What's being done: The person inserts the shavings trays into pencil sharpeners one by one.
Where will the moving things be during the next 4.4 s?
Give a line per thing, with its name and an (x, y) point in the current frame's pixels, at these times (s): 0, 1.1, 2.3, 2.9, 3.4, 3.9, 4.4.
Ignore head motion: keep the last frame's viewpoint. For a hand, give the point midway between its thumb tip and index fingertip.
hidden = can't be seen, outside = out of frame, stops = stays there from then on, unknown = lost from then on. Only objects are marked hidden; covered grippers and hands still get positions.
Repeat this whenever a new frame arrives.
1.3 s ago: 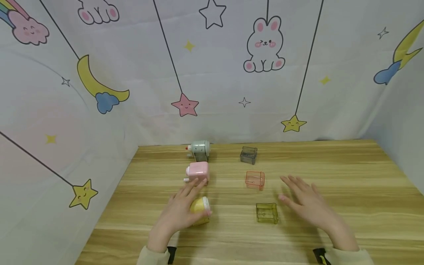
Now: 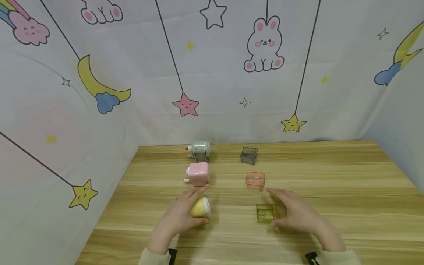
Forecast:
yellow pencil sharpener: (200, 208) (200, 209) (200, 209) (203, 208) (205, 208) (207, 208) (209, 209)
left hand: (205, 201) (201, 209) (202, 209) (205, 208) (207, 208) (209, 209) (211, 209)
right hand: (263, 204) (261, 213) (260, 213) (258, 212) stops

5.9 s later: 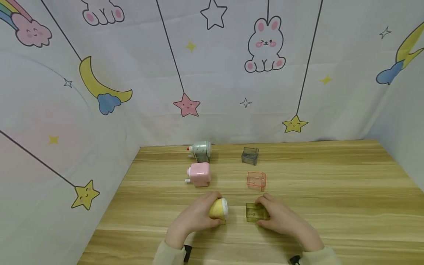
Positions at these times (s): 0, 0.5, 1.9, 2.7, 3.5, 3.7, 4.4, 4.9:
yellow pencil sharpener: (218, 209) hidden (225, 210) (229, 211) (231, 211) stops
transparent yellow shavings tray: (256, 212) (254, 213) (249, 213) stops
right hand: (251, 212) (248, 212) (244, 213) (241, 213) (240, 213) stops

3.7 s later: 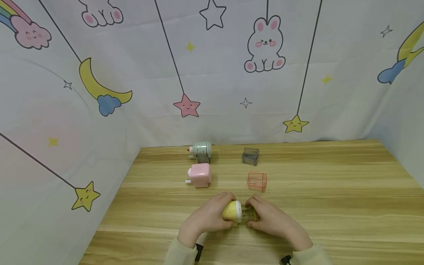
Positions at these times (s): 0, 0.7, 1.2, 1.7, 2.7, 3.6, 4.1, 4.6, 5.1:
right hand: (241, 213) (241, 215) (238, 215) (236, 215) (236, 215) (233, 212) (231, 210) stops

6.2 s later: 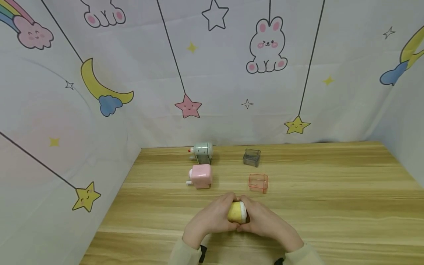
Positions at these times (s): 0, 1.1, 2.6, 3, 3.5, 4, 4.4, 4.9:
pink pencil sharpener: (201, 176) (201, 176) (201, 176) (201, 176) (201, 176) (201, 176) (201, 176) (208, 169)
left hand: (234, 213) (237, 210) (222, 187) (214, 180) (209, 178) (208, 176) (207, 174) (206, 172)
right hand: (231, 215) (235, 210) (246, 196) (250, 190) (251, 189) (251, 187) (253, 185) (257, 181)

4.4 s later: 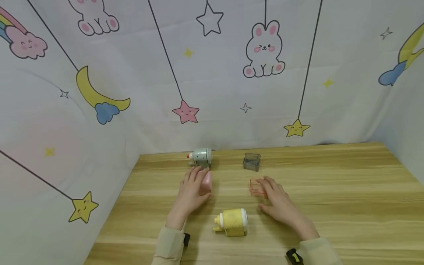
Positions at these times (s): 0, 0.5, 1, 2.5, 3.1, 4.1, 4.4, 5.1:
pink pencil sharpener: (206, 181) (205, 179) (204, 178) (206, 179) (211, 178) (218, 178) (221, 178) (224, 180)
transparent pink shavings tray: (258, 188) (258, 188) (259, 187) (251, 187) (247, 187) (244, 187) stops
left hand: (206, 180) (205, 177) (205, 177) (209, 179) (213, 179) (219, 179) (222, 180) (225, 181)
right hand: (253, 190) (257, 186) (257, 185) (250, 186) (246, 187) (243, 187) stops

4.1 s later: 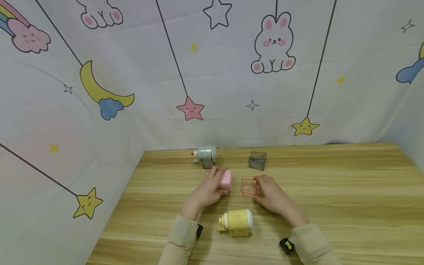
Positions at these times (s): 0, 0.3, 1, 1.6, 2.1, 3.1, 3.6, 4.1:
pink pencil sharpener: (225, 180) (227, 179) (232, 182) (234, 182) stops
left hand: (224, 178) (227, 179) (230, 180) (233, 181) stops
right hand: (248, 187) (248, 186) (245, 187) (244, 187) (243, 187) (240, 186) stops

